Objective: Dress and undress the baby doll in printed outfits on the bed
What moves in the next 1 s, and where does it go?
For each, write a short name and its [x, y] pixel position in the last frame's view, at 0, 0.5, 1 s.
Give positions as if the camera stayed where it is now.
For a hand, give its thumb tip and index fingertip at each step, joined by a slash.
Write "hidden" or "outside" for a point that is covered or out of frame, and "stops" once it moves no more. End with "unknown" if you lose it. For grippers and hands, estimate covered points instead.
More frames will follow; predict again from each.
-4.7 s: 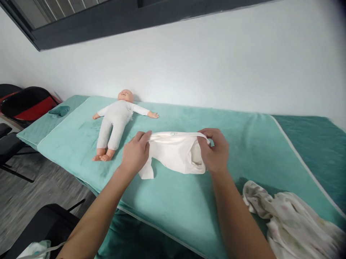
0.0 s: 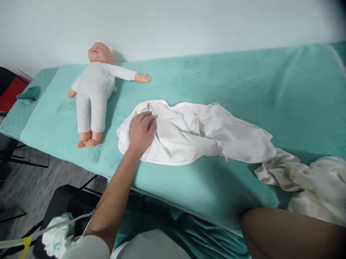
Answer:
white baby garment: [189, 133] [176, 138] [173, 134]
left hand: [153, 122]/[156, 120] [145, 119]/[149, 113] [143, 106]/[144, 103]

